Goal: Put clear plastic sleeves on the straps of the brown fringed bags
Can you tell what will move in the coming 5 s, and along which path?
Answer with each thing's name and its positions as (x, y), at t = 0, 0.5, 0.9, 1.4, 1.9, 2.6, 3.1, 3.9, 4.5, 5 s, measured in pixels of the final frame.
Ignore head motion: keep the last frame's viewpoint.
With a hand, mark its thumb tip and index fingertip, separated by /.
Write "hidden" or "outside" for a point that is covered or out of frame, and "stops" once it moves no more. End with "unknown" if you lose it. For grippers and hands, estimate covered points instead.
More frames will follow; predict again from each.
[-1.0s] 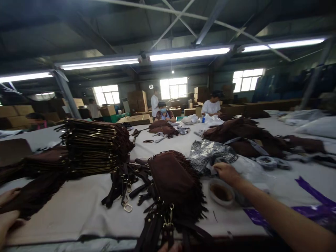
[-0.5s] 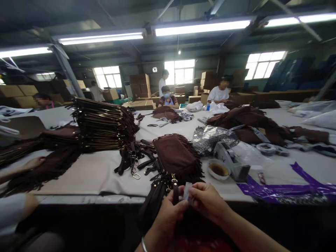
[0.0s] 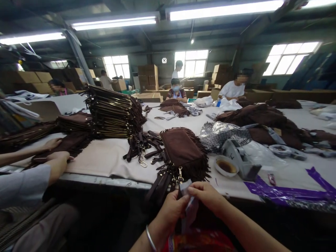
long clear plastic sleeve: (189, 205) (195, 217) (198, 220) (201, 218) (200, 218) (201, 222) (204, 225) (201, 222) (195, 191) (195, 191)
left hand: (190, 193)/(191, 196) (182, 195)/(185, 193) (192, 197)/(191, 194) (197, 206)/(196, 206) (190, 194)/(191, 191) (192, 198)/(192, 198) (187, 164)/(187, 168) (191, 170)/(188, 166) (189, 160)/(185, 160) (189, 172)/(189, 174)
right hand: (189, 187)/(189, 194) (194, 212)/(196, 220) (197, 212)/(198, 220) (200, 208)/(201, 219) (198, 213)/(203, 222) (197, 211)/(200, 219) (208, 227)/(213, 234) (200, 212)/(203, 222) (190, 165)/(188, 170) (186, 159)/(185, 163)

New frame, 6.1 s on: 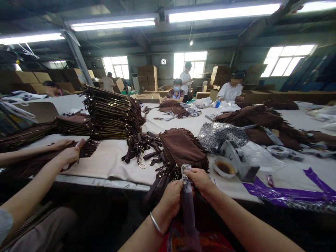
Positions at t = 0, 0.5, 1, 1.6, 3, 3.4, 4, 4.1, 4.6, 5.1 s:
long clear plastic sleeve: (188, 206) (185, 208) (179, 208) (177, 231) (181, 180) (181, 180) (180, 214) (180, 217) (178, 183) (178, 181)
piece of clear tape: hidden hidden hidden hidden hidden (257, 163) (234, 186) (211, 183) (179, 184) hidden
left hand: (186, 178)/(190, 184) (189, 181)/(187, 186) (184, 180)/(184, 185) (182, 186)/(184, 189) (183, 183)/(183, 189) (183, 183)/(182, 188) (181, 183)/(183, 190) (180, 184)/(183, 192) (177, 189)/(182, 191) (175, 192)/(178, 188)
right hand: (184, 171)/(187, 178) (186, 167)/(188, 175) (191, 175)/(187, 170) (182, 182)/(183, 184) (254, 154)/(256, 159) (262, 165)/(263, 169) (234, 185)/(238, 192) (215, 186)/(216, 193) (180, 184)/(182, 190) (180, 186)/(182, 191)

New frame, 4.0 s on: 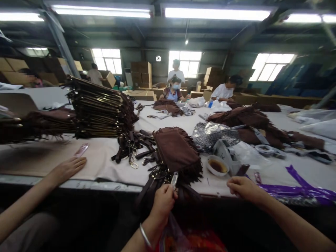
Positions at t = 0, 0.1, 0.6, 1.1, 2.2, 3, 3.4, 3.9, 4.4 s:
long clear plastic sleeve: (173, 217) (173, 219) (172, 184) (171, 182) (180, 231) (198, 222) (197, 223) (175, 188) (177, 188)
piece of clear tape: (226, 184) (205, 183) (173, 185) hidden hidden hidden hidden hidden hidden
left hand: (174, 184)/(177, 191) (174, 185)/(177, 193) (171, 190)/(175, 192) (168, 194)/(172, 189) (173, 189)/(175, 190) (175, 190)/(179, 192) (176, 190)/(176, 195) (173, 191)/(176, 196) (177, 195)/(180, 198)
right hand: (227, 184)/(230, 190) (208, 186)/(210, 192) (174, 185)/(176, 191) (173, 187)/(175, 192) (175, 189)/(173, 187) (180, 192)/(179, 194) (179, 191)/(179, 196) (179, 193)/(181, 197) (183, 197)/(182, 198)

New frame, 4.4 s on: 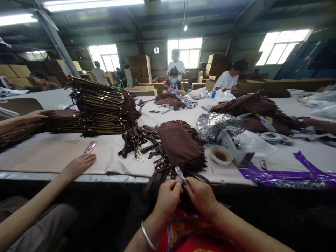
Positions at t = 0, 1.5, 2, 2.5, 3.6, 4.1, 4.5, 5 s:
brown fringed bag with wrist strap: (180, 143) hidden (182, 145) (182, 145) (182, 145) (184, 152) (187, 160) (174, 137)
long clear plastic sleeve: (182, 177) hidden (196, 203) (195, 205) (190, 197) (190, 197) (206, 189) (203, 186)

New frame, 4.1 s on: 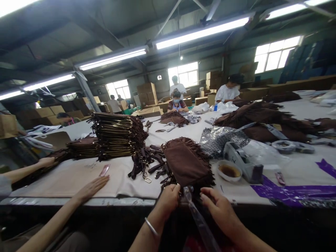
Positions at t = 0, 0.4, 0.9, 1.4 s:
brown fringed bag with wrist strap: (187, 170) (188, 178) (176, 156) (177, 163)
long clear plastic sleeve: (200, 220) (213, 209) (210, 206) hidden
right hand: (202, 193)/(201, 192) (199, 183)/(197, 178) (203, 163)/(207, 157) (204, 187)/(201, 185)

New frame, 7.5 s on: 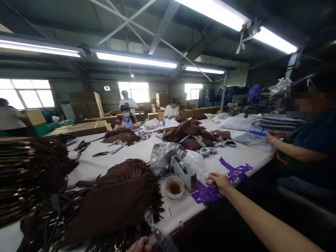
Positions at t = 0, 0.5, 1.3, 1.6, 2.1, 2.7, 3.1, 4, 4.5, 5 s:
brown fringed bag with wrist strap: hidden (113, 210) (112, 215) (112, 214) (110, 213) (112, 213) (112, 215) (113, 212) (110, 218) (110, 220)
short clear plastic sleeve: (206, 178) (193, 184) outside outside outside outside outside (135, 239) outside (126, 251)
right hand: (206, 175)/(210, 175) (198, 180)/(196, 174) (148, 234)/(152, 243) (154, 249)/outside outside outside (138, 249)/outside (146, 239)/(140, 237) (133, 246)/(134, 250) outside

